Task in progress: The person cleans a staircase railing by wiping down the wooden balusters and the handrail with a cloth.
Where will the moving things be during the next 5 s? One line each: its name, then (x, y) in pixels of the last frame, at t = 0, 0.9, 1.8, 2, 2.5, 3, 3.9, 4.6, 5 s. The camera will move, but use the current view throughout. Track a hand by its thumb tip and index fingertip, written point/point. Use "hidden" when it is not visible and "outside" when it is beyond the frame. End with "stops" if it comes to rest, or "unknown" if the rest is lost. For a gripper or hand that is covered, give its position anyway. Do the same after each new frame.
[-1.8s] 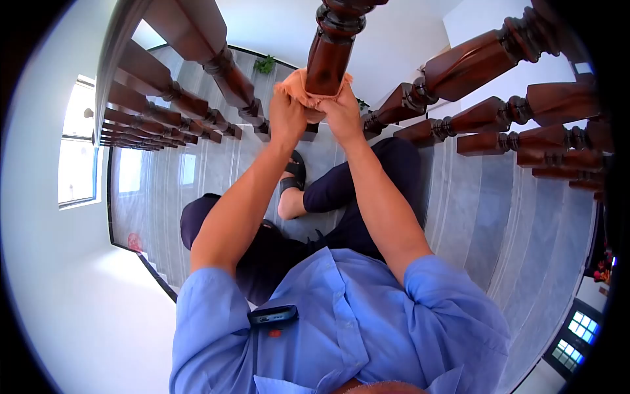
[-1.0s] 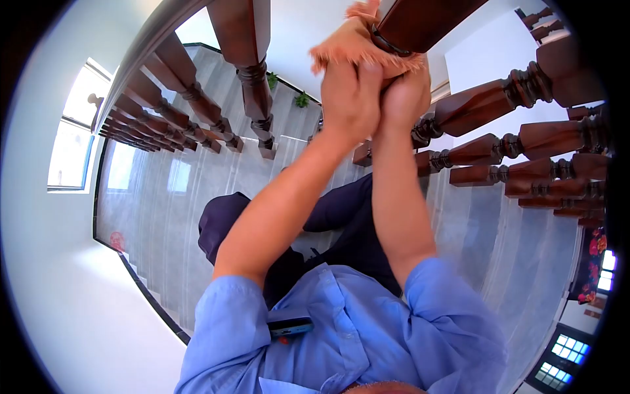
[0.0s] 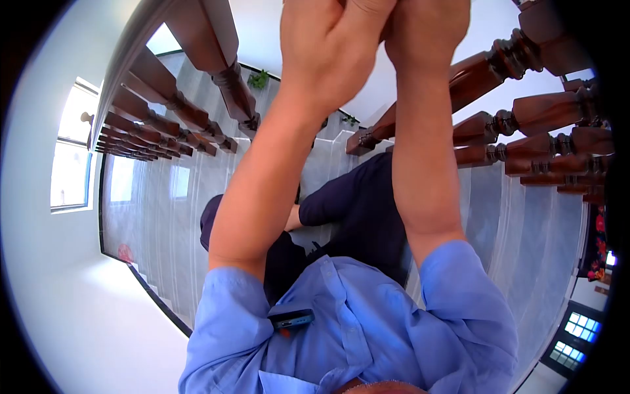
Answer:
orange frayed cleaning cloth: (315, 68) (307, 105) (395, 131) (413, 106) (402, 107) (407, 119) (408, 99) (520, 52) (488, 65)
left hand: outside (301, 108)/(315, 106) (384, 122)/(381, 119) (409, 102)/(406, 96) (416, 126)/(411, 110) (399, 105)/(399, 97) (405, 95)/(405, 88) (557, 98)/(542, 64) (489, 10)/(488, 24)

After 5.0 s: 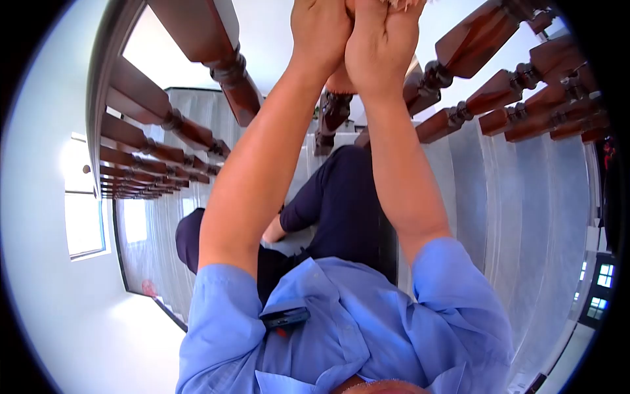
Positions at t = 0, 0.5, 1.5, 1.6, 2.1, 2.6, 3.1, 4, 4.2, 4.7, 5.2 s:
orange frayed cleaning cloth: (348, 30) (332, 113) (226, 77) (224, 77) (228, 79) (248, 138) (258, 137) (181, 145) (173, 124) (184, 127) (213, 153)
left hand: outside (323, 108)/(332, 111) (196, 81)/(189, 73) (186, 75)/(194, 67) (227, 96)/(210, 80) (244, 128)/(237, 118) (254, 141)/(251, 136) (149, 147)/(148, 140) (139, 137)/(145, 122) (160, 129)/(169, 118) (203, 154)/(205, 143)
right hand: outside (336, 116)/(333, 98) (241, 64)/(249, 40) (221, 75)/(225, 48) (259, 64)/(248, 58) (260, 134)/(264, 122) (266, 121)/(263, 111) (191, 138)/(192, 126) (180, 93)/(177, 89) (179, 134)/(175, 131) (206, 146)/(206, 141)

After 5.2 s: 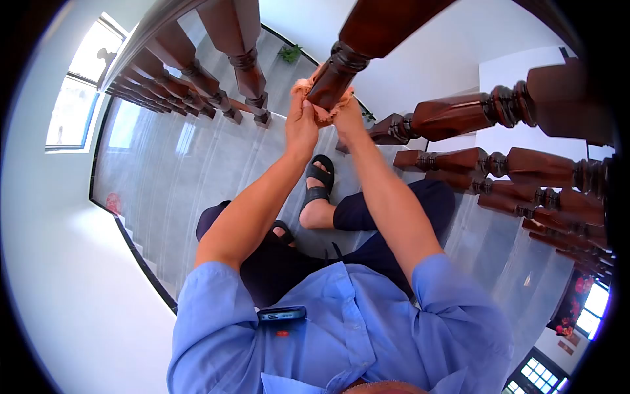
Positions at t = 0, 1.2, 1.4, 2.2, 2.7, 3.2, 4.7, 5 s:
orange frayed cleaning cloth: (321, 104) (414, 134) (407, 115) (462, 123) (511, 126) (577, 148) (388, 190) (404, 201)
left hand: (307, 98)/(311, 86) (406, 116)/(408, 105) (413, 147)/(413, 107) (473, 119)/(467, 83) (521, 93)/(512, 64) unknown
right hand: (322, 93)/(321, 87) (441, 114)/(440, 105) (443, 95)/(431, 83) (480, 138)/(477, 126) (538, 127)/(524, 93) unknown

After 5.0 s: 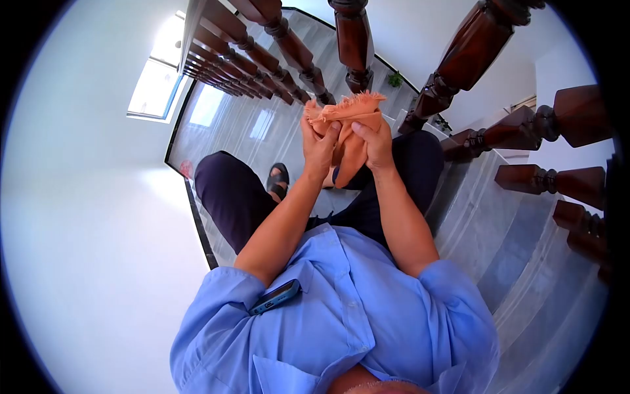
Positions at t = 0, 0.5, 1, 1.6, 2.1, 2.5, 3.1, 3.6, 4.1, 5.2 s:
orange frayed cleaning cloth: (346, 128) (334, 135) (296, 160) (212, 141) (229, 86) (208, 80) (209, 85) (236, 78) (248, 5) outside
left hand: (335, 117)/(321, 102) (316, 137)/(318, 129) (276, 154)/(268, 143) (171, 129)/(173, 112) (215, 96)/(217, 93) (200, 86)/(203, 84) (199, 86)/(204, 80) (215, 80)/(214, 74) (222, 1)/(235, 2) (217, 4)/outside
right hand: (353, 121)/(353, 103) (344, 130)/(335, 112) (302, 147)/(297, 126) (219, 126)/(219, 110) (239, 93)/(240, 84) (210, 85)/(217, 76) (211, 82)/(215, 78) (265, 68)/(264, 63) outside outside

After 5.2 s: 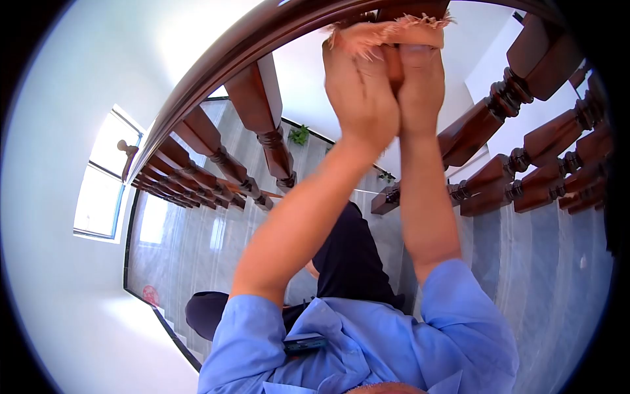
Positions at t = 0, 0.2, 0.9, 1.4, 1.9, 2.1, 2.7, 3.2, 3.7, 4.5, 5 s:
orange frayed cleaning cloth: (388, 41) (385, 53) (371, 95) (362, 123) (349, 166) (345, 170) (344, 172) (340, 188) (336, 195) (334, 199) (268, 158)
left hand: (374, 44)/(378, 24) (348, 40)/(376, 36) (349, 94)/(353, 78) (337, 113)/(347, 101) (331, 155)/(337, 143) (330, 163)/(336, 149) (333, 158)/(336, 152) (324, 189)/(321, 191) (332, 197)/(330, 178) (331, 195)/(326, 187) (257, 161)/(243, 148)
right hand: (417, 37)/(400, 24) (390, 50)/(401, 32) (364, 102)/(363, 79) (344, 129)/(359, 103) (333, 167)/(355, 142) (329, 171)/(338, 156) (331, 165)/(337, 157) (337, 190)/(349, 179) (337, 187)/(336, 178) (337, 203)/(337, 196) (290, 167)/(296, 165)

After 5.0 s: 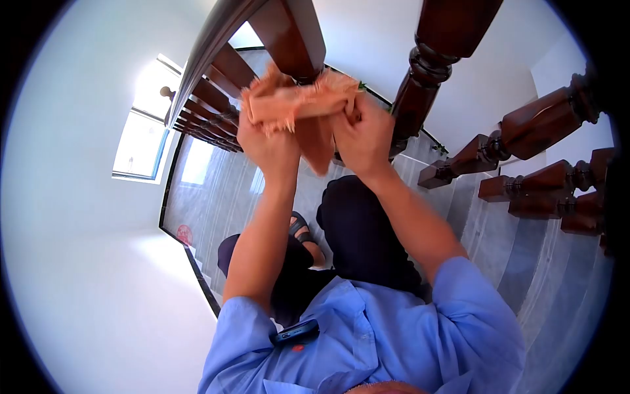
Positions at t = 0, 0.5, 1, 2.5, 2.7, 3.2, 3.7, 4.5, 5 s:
orange frayed cleaning cloth: (303, 106) (266, 37) (298, 58) (336, 145) (341, 150) (338, 148) (328, 142) (391, 164) (466, 25)
left hand: (288, 108)/(274, 93) (233, 52)/(258, 15) (252, 56)/(280, 38) (314, 136)/(320, 128) (321, 144)/(325, 140) (320, 133)/(328, 128) (321, 137)/(330, 134) (370, 141)/(373, 148) outside
right hand: (327, 118)/(336, 117) (277, 5)/outside (282, 63)/(314, 24) (343, 148)/(344, 130) (341, 154)/(339, 144) (340, 147)/(347, 129) (345, 132)/(339, 131) (388, 171)/(400, 160) (512, 15)/(518, 5)

